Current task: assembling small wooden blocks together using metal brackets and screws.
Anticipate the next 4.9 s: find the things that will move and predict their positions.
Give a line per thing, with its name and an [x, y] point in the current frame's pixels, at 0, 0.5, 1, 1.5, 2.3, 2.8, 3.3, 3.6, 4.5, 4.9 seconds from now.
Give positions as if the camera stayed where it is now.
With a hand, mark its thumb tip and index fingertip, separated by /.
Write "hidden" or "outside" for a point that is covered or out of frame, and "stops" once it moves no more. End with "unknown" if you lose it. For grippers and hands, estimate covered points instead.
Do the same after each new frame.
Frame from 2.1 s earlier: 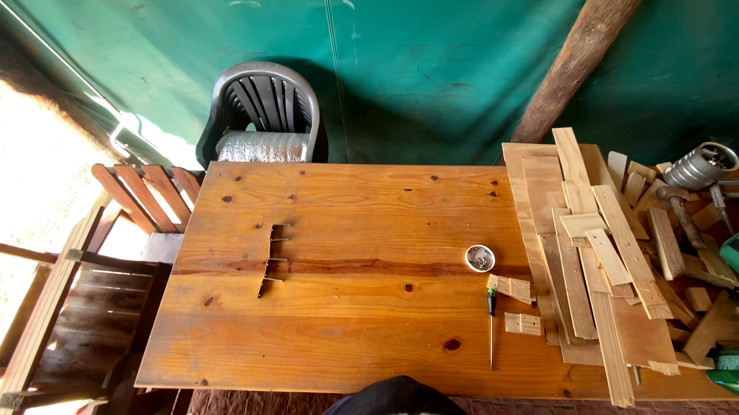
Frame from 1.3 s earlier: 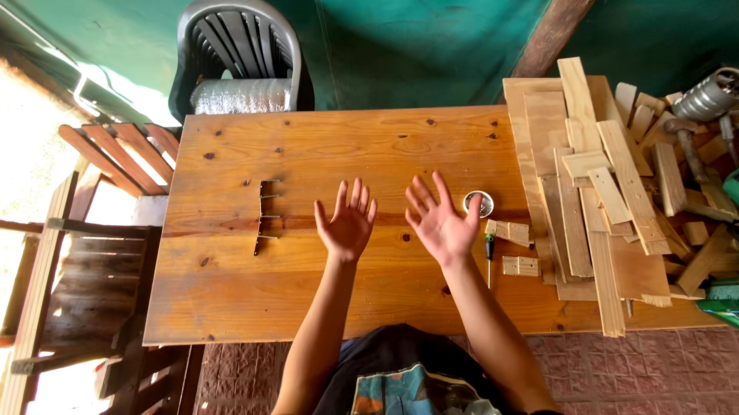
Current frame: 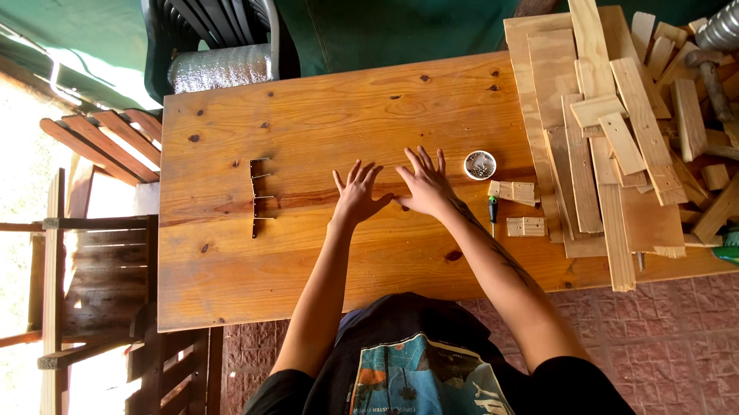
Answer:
small wooden block: [533, 227] [533, 227] [533, 227] [523, 232] [387, 221] stops
metal L-bracket: [255, 221] [255, 221] [255, 221] [255, 221] [255, 221] [255, 221] [255, 221] [253, 226] [382, 217] [381, 215]
left hand: [393, 198]/[382, 166] [456, 253]/[455, 237] [529, 251]/[542, 210] [520, 243]/[535, 210] [383, 233]/[383, 204] [381, 229]/[378, 205] [288, 252]/[280, 236] [258, 241]/[242, 224] [370, 221]/[372, 215] [379, 220]/[374, 208]
right hand: [394, 200]/[398, 169] [468, 245]/[471, 248] [543, 247]/[553, 220] [532, 243]/[541, 221] [391, 228]/[389, 211] [385, 228]/[386, 207] [367, 230]/[379, 227] [327, 242]/[336, 244] [393, 218]/[392, 215] [391, 214]/[391, 214]

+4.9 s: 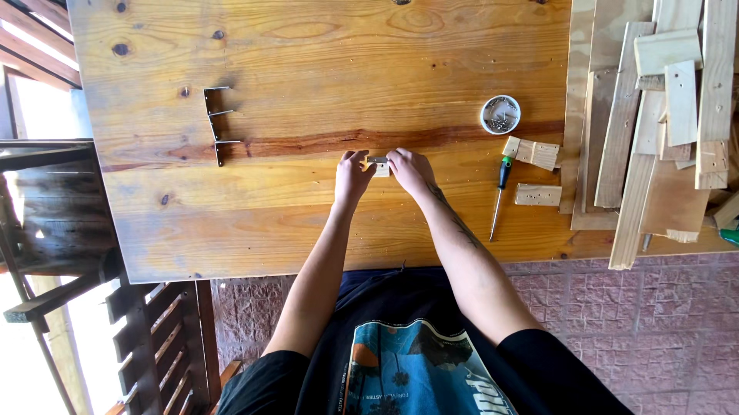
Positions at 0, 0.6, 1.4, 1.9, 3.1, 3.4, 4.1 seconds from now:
left hand: [374, 166]/[368, 150] [374, 165]/[369, 146] [374, 163]/[371, 145] [376, 170]/[366, 177] [393, 182]/[383, 158] [387, 176]/[385, 159] [390, 165]/[389, 158]
right hand: [388, 162]/[389, 161] [386, 158]/[384, 153] [386, 159]/[386, 153] [387, 159]/[387, 152] [385, 158]/[384, 153] [410, 142]/[416, 157] [497, 118]/[497, 118]

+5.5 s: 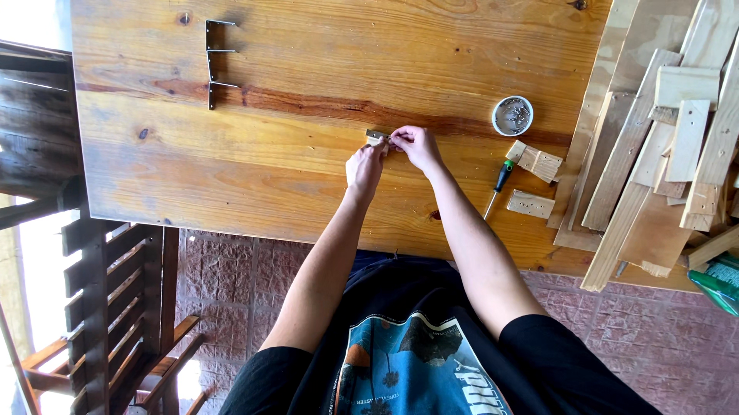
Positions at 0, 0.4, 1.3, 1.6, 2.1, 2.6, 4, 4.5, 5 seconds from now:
screwdriver with green and black handle: [495, 194] [495, 194] [495, 194] [495, 194] [502, 170] [422, 145] [407, 147] [410, 148] [401, 145]
right hand: [391, 137]/[390, 133] [386, 133]/[384, 131] [386, 141]/[385, 142] [408, 139]/[411, 138] [496, 154]/[514, 146] [421, 143]/[442, 132] [404, 145]/[424, 137] [409, 148]/[431, 140] [401, 147]/[413, 134]

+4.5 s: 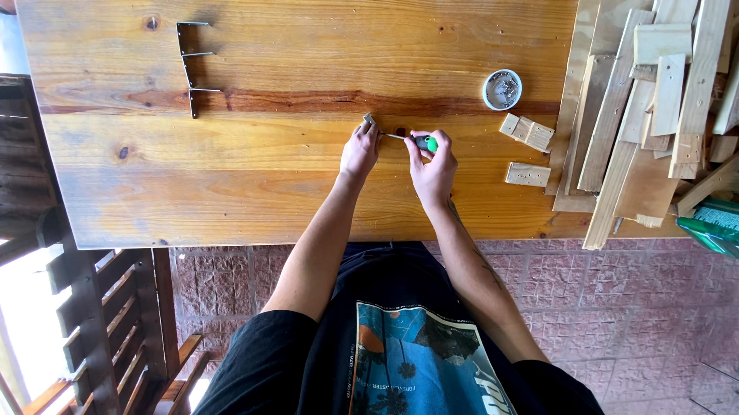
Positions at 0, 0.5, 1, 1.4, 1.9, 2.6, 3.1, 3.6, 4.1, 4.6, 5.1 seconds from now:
screwdriver with green and black handle: [409, 139] [400, 137] [391, 134] [389, 137] [393, 135] [392, 144] [392, 136] stops
right hand: [407, 139]/[429, 129] [400, 140]/[411, 124] [396, 137]/[397, 126] [397, 142]/[397, 136] [397, 138]/[402, 129] [396, 148]/[401, 139] [397, 140]/[405, 128] [398, 141]/[410, 130] [400, 141]/[408, 127] [400, 136]/[399, 127] [398, 137]/[400, 131]

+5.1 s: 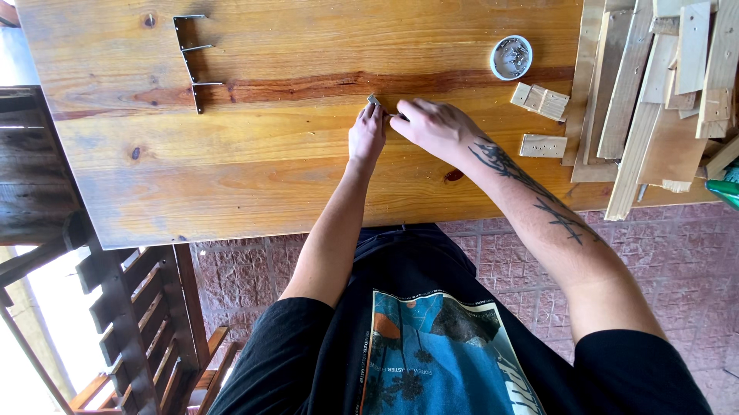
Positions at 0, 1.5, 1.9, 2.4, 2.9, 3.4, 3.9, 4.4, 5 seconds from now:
small wooden block: [371, 107] [371, 108] [371, 107] [375, 113] [387, 128] [399, 136] [399, 136] [387, 129] [377, 124]
metal L-bracket: [374, 101] [374, 102] [374, 102] [381, 107] [394, 124] [407, 132] [407, 132] [394, 126] [383, 121]
screwdriver with green and black handle: [395, 115] [396, 117] [398, 116] [469, 137] [469, 144] stops
small metal screw: hidden hidden hidden hidden hidden hidden hidden [412, 126] [386, 121]
left hand: [388, 115]/[385, 112] [386, 116]/[385, 114] [387, 117]/[385, 114] [385, 125]/[386, 122] [388, 142]/[391, 132] [589, 323]/[581, 282] [627, 407]/[656, 367] [413, 138]/[410, 124] [379, 130]/[379, 121]
right hand: [400, 120]/[402, 113] [408, 125]/[410, 126] [413, 123]/[411, 123] [468, 150]/[480, 153] [465, 149]/[478, 158] [501, 66]/[505, 64] [501, 69]/[502, 70] [417, 122]/[414, 120] [386, 119]/[385, 116]

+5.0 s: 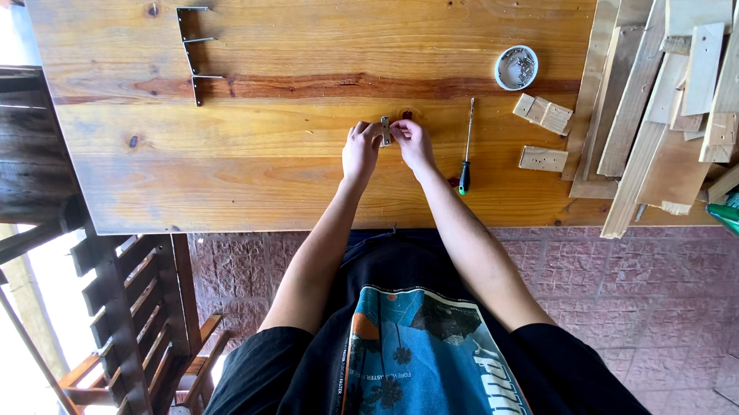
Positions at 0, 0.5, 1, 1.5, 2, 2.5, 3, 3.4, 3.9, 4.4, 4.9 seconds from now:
screwdriver with green and black handle: [466, 157] [466, 157] [466, 157] [466, 157] [471, 160] [445, 147] [434, 140] [422, 135] [416, 132] [410, 129] [410, 127]
left hand: [381, 138]/[382, 130] [381, 138]/[381, 126] [382, 136]/[382, 127] [387, 130]/[386, 128] [388, 129]/[389, 125] [390, 129]/[393, 123] stops
right hand: [390, 127]/[389, 124] [387, 124]/[386, 122] [386, 125]/[387, 123] [386, 128]/[389, 128] [461, 172]/[478, 169] [456, 155]/[453, 147] [449, 146]/[436, 142] [430, 142]/[425, 143] [419, 127]/[415, 126] [417, 136]/[419, 129] [421, 128]/[421, 125]

